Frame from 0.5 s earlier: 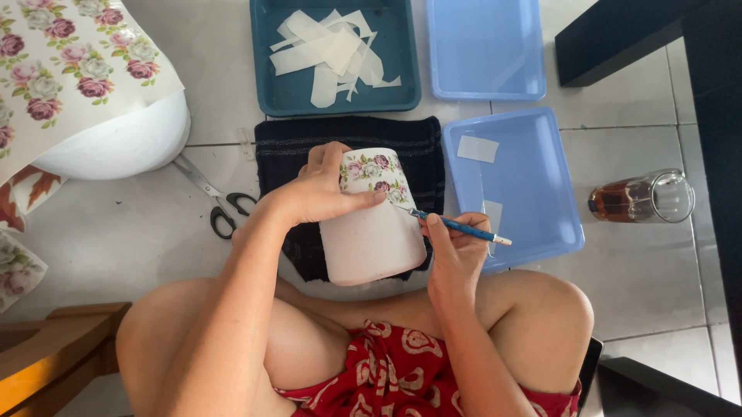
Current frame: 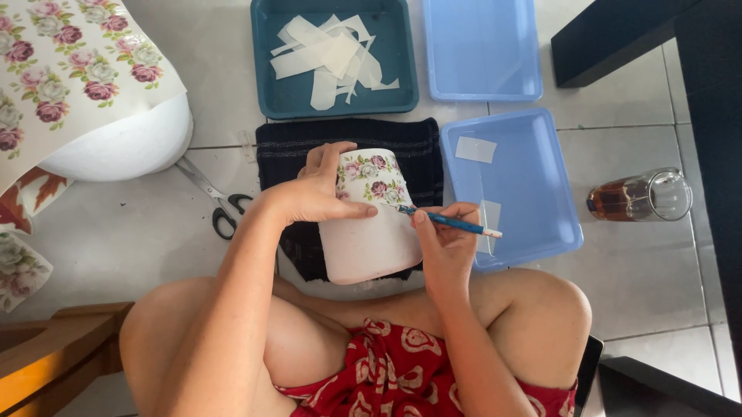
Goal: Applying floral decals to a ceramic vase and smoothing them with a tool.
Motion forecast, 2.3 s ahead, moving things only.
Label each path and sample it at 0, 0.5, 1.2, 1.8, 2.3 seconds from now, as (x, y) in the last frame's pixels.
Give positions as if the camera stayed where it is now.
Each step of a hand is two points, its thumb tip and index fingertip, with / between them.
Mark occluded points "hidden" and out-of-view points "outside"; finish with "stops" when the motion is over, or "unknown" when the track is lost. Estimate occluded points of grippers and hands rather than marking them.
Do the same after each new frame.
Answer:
blue-handled craft knife: (448, 221) (448, 223) (441, 202) (441, 210) (447, 208)
left hand: (376, 210)/(350, 149) (373, 190)/(348, 153) (364, 205)/(354, 149) (373, 202)/(353, 155) (370, 199)/(351, 157)
right hand: (421, 211)/(445, 216) (421, 212)/(446, 217) (411, 200)/(432, 198) (409, 202)/(432, 205) (414, 205)/(439, 203)

